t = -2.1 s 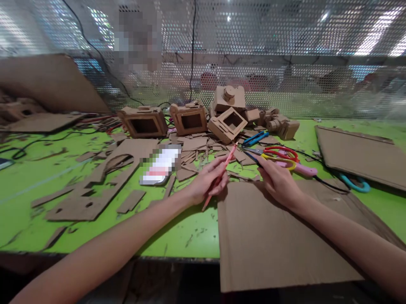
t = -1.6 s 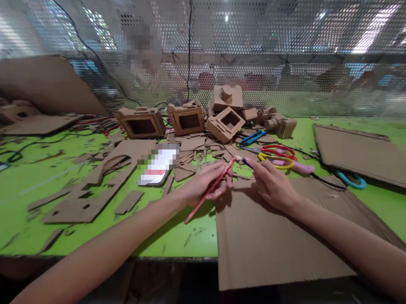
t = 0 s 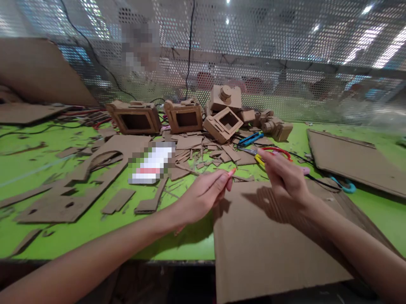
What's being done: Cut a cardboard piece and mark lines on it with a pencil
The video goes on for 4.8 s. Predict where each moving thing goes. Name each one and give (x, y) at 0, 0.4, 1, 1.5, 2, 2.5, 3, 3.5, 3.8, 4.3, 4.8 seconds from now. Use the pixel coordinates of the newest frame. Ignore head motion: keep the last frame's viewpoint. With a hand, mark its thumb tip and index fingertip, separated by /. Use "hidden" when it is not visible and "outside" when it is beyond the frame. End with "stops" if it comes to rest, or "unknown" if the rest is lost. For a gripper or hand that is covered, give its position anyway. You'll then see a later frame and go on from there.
pink pencil: (208, 199) (208, 198) (207, 199) (211, 200) (208, 202) (208, 203) (207, 204) (212, 212) (209, 206) stops
dark blue utility knife: (250, 178) (251, 179) (248, 177) (264, 156) (251, 181) (252, 182) (253, 181) (269, 158) (256, 182) (253, 182) (253, 181)
left hand: (233, 173)/(229, 193) (230, 171)/(229, 189) (229, 170)/(224, 186) (232, 176)/(228, 196) (230, 174)/(226, 194) (230, 174)/(225, 192) (230, 174)/(225, 191) (241, 190)/(235, 209) (231, 175)/(227, 194) stops
right hand: (269, 170)/(257, 150) (258, 193)/(234, 175) (254, 189)/(234, 173) (271, 173)/(257, 153) (263, 192)/(239, 176) (259, 193)/(237, 175) (259, 192)/(235, 176) (275, 169)/(258, 149) (264, 193)/(244, 176) (261, 193)/(235, 179) (260, 191)/(235, 177)

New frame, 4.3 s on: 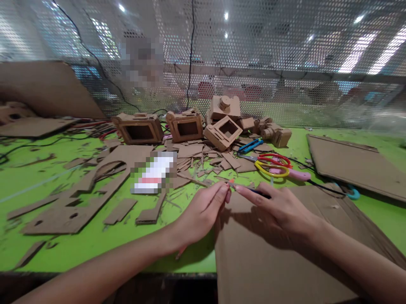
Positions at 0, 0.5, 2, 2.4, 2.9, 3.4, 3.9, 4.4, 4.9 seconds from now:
pink pencil: (206, 217) (207, 218) (207, 219) (205, 219) (207, 217) (209, 221) (208, 221) (172, 276) hidden
dark blue utility knife: (251, 190) (251, 189) (249, 191) (271, 170) (252, 192) (259, 190) (253, 193) (319, 172) hidden
left hand: (229, 185)/(225, 205) (229, 185)/(225, 204) (235, 186)/(227, 200) (232, 189)/(222, 205) (232, 187)/(226, 201) (235, 196)/(228, 211) (235, 190)/(228, 204) (252, 219)/(217, 237) unknown
right hand: (260, 202)/(233, 187) (259, 199)/(233, 185) (253, 203)/(231, 186) (273, 181)/(256, 161) (257, 205)/(233, 189) (268, 196)/(253, 179) (260, 203)/(234, 187) (315, 186)/(312, 158) unknown

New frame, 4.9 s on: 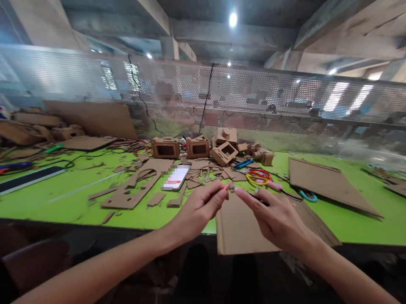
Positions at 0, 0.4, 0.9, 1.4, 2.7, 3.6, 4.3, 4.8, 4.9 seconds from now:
pink pencil: (202, 217) (198, 217) (199, 216) (199, 224) (196, 236) (202, 228) (197, 230) (198, 234) (199, 234)
dark blue utility knife: (250, 195) (251, 177) (241, 190) (233, 200) (236, 201) (235, 204) stops
left hand: (229, 189)/(224, 203) (221, 193)/(216, 206) (223, 193)/(214, 207) (220, 194)/(219, 210) (218, 197)/(225, 214) (217, 200)/(220, 215) (217, 202)/(212, 218) stops
right hand: (256, 204)/(239, 187) (254, 192)/(241, 173) (254, 189)/(236, 171) (240, 209)/(218, 197) (245, 207)/(222, 195) (243, 211)/(219, 201) (255, 193)/(240, 176) (242, 214)/(218, 204) (241, 214)/(217, 204)

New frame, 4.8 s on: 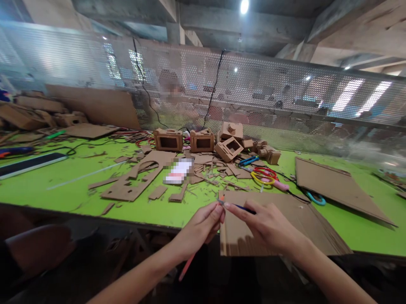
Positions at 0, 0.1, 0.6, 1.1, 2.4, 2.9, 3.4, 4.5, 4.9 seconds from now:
pink pencil: (203, 236) (203, 236) (203, 233) (198, 234) (262, 178) (260, 178) (261, 177) (257, 188) (284, 193)
dark blue utility knife: (239, 207) (239, 207) (238, 203) hidden (241, 170) stops
right hand: (249, 216)/(224, 204) (249, 216)/(223, 203) (248, 214)/(223, 200) (267, 188)/(255, 173) (240, 170)/(243, 177) (241, 170)/(241, 176) (237, 172)/(238, 177) (239, 177)/(235, 180) (260, 185)/(259, 185)

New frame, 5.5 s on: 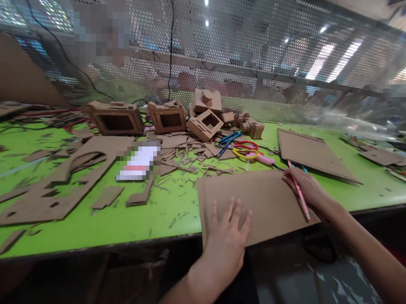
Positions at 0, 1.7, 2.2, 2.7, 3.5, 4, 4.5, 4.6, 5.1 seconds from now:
pink pencil: (298, 189) (246, 169) (248, 169) (250, 168) (251, 174) (246, 168) (239, 169) (237, 169) (235, 171)
left hand: (242, 242)/(250, 214) (252, 296)/(252, 274) unknown
right hand: (284, 178)/(283, 179) (221, 172)/(224, 175) (221, 172)/(224, 176) (222, 169)/(226, 174) (220, 173)/(221, 174) (215, 163)/(216, 163) (211, 170)/(213, 172) (210, 170)/(213, 171) (206, 171)/(212, 173)

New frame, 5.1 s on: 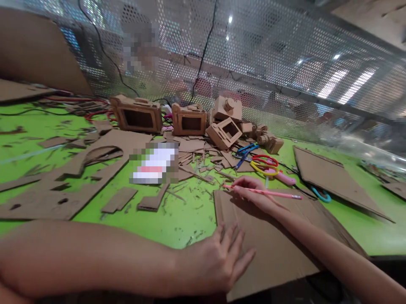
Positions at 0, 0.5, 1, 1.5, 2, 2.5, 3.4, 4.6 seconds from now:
pink pencil: (263, 192) (263, 185) (295, 183) (293, 179) (293, 179) (292, 179) (292, 179) (295, 187)
left hand: (241, 263)/(255, 248) (240, 266)/(256, 249) (237, 274)/(254, 250) (237, 270)/(252, 249) (235, 271)/(252, 251) (232, 274)/(251, 252) (232, 279)/(251, 253) (232, 271)/(253, 252)
right hand: (231, 187)/(233, 188) (241, 173)/(236, 184) (262, 182)/(273, 186) (264, 181)/(274, 185) (264, 182)/(274, 186) (263, 183)/(272, 186) (265, 183)/(273, 187) (266, 187)/(277, 193)

